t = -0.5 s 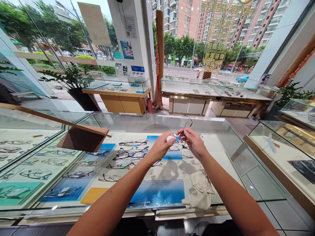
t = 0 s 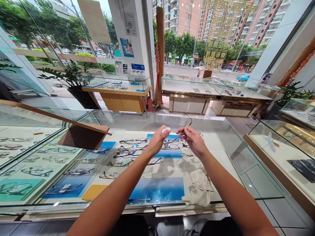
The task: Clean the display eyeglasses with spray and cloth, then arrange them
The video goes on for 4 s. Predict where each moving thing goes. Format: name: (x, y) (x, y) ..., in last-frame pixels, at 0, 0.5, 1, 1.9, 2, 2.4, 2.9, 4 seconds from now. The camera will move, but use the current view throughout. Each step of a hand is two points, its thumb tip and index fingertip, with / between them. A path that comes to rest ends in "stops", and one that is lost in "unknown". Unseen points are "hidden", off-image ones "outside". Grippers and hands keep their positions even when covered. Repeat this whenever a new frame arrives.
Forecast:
small white spray bottle: (166, 131) (154, 125) (154, 128) stops
thin-rimmed eyeglasses: (183, 130) (186, 131) (187, 130) (194, 124) (194, 124) (194, 123) (191, 128) (185, 128)
beige cleaning cloth: (197, 189) (197, 189) (197, 189) (205, 188) (204, 186) (192, 163) (174, 134) (178, 145)
left hand: (168, 129)/(168, 134) (157, 130)/(157, 125) (156, 133)/(155, 129) (202, 203)/(206, 192) (198, 192)/(205, 192) (193, 160)/(190, 162) (172, 129)/(170, 131) (181, 137)/(174, 138)
right hand: (185, 129)/(180, 132) (188, 127)/(183, 129) (190, 126)/(186, 128) (196, 122)/(191, 124) (196, 122)/(191, 124) (196, 122)/(192, 124) (193, 125)/(188, 128) (184, 130)/(179, 133)

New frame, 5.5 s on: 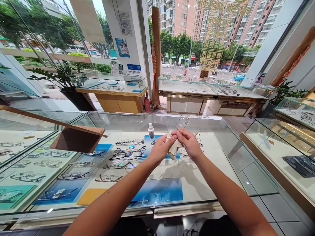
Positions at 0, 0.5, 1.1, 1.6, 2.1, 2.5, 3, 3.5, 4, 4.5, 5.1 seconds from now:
thin-rimmed eyeglasses: (181, 128) (181, 128) (180, 128) (178, 129) (179, 129) (178, 129) (179, 129) (179, 129) (183, 126) (175, 137) (174, 140)
beige cleaning cloth: (172, 145) (176, 146) (174, 145) (171, 143) (170, 143) (171, 143) (172, 143) (172, 144) (168, 132) (172, 134) (173, 134)
left hand: (177, 136)/(179, 139) (178, 139)/(179, 142) (176, 136)/(181, 134) (177, 139)/(181, 136) (175, 135)/(178, 136) (177, 136)/(178, 134) (173, 133)/(178, 137) (172, 132)/(178, 135) (161, 123)/(168, 124) (167, 128)/(175, 133) (175, 138)/(174, 135)
right hand: (177, 134)/(172, 136) (179, 132)/(175, 133) (179, 131)/(177, 134) (178, 132)/(177, 134) (177, 133)/(177, 135) (176, 133)/(177, 136) (177, 133)/(176, 134) (177, 132)/(175, 134) (183, 129)/(181, 132) (177, 136)/(176, 141) (173, 141)/(172, 144)

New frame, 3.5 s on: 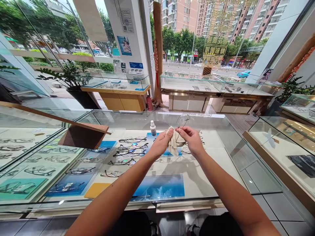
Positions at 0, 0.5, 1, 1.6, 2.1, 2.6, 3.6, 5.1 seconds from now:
thin-rimmed eyeglasses: (181, 127) (185, 124) (176, 134) (176, 138) stops
beige cleaning cloth: (173, 142) (169, 130) (173, 132) stops
left hand: (173, 129)/(180, 133) (162, 121)/(170, 122) (168, 125)/(176, 130) (176, 136)/(175, 132) (171, 128)/(171, 133) (174, 131)/(174, 131) (174, 132)/(173, 130) (168, 126)/(170, 132)
right hand: (179, 130)/(177, 131) (185, 126)/(183, 130) (178, 134)/(178, 138) (174, 139)/(173, 142) (171, 141)/(170, 145) (170, 142)/(174, 144) (173, 139)/(173, 141) (172, 138)/(172, 142)

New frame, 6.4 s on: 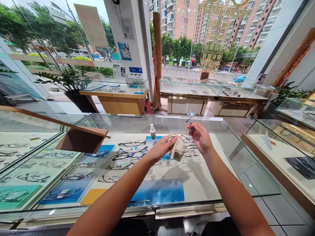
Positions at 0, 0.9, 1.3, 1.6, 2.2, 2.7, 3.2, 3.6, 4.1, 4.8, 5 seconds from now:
thin-rimmed eyeglasses: (190, 124) (185, 131) (185, 132) (193, 126) (184, 128) (176, 134) (175, 134) (173, 130) stops
beige cleaning cloth: (178, 147) (177, 141) (180, 147) (186, 169) (190, 182) stops
left hand: (179, 138)/(181, 142) (179, 139)/(173, 139) (184, 145)/(183, 146) (193, 164)/(191, 165) (177, 138)/(174, 135) (177, 139)/(170, 127) (175, 137)/(167, 127) (170, 131)/(157, 123) (170, 131)/(155, 123) (171, 132)/(156, 127) (171, 132)/(155, 128)
right hand: (193, 125)/(192, 128) (184, 130)/(184, 133) (185, 130)/(185, 134) (193, 127)/(193, 129) (189, 130)/(187, 133) (182, 135)/(181, 140) (183, 136)/(182, 135) (179, 135)/(190, 126) (180, 134)/(191, 128) stops

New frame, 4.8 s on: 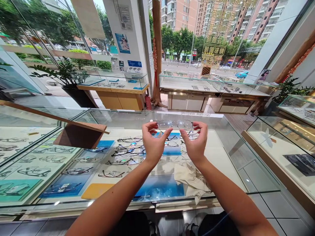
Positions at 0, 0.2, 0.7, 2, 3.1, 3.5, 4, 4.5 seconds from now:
thin-rimmed eyeglasses: (175, 125) (174, 125) (173, 125) (177, 86) (173, 85) (171, 84) (172, 83) (173, 86)
left hand: (171, 128)/(156, 123) (171, 128)/(155, 123) (172, 129)/(154, 123) (171, 89)/(146, 75) (170, 93)/(142, 80) (167, 90)/(140, 77) (165, 87)/(142, 75) (167, 89)/(147, 77)
right hand: (182, 130)/(193, 124) (182, 129)/(192, 124) (180, 129)/(192, 124) (185, 91)/(205, 78) (180, 93)/(195, 78) (182, 92)/(195, 77) (195, 88)/(195, 79) (196, 86)/(191, 83)

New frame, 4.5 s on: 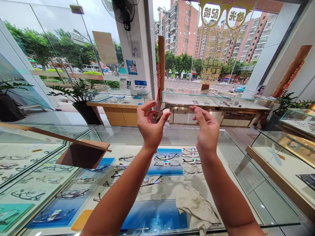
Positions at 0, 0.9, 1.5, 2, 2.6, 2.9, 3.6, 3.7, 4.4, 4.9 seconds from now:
thin-rimmed eyeglasses: (176, 109) (181, 117) (184, 121) (185, 124) (182, 148) (180, 154) (176, 167) (176, 166) (173, 166) (174, 164)
left hand: (171, 112)/(154, 103) (181, 121)/(169, 105) (183, 123)/(177, 106) (185, 125)/(176, 102) (183, 153)/(183, 153) (181, 159)/(179, 159) (170, 167)/(169, 168) (170, 167)/(169, 169) (168, 168)/(167, 168) (168, 162)/(167, 161)
right hand: (196, 110)/(192, 106) (191, 116)/(189, 114) (188, 119)/(187, 122) (187, 121)/(185, 121) (184, 151)/(181, 151) (182, 164)/(178, 159) (206, 144)/(211, 156) (205, 145)/(210, 156) stops

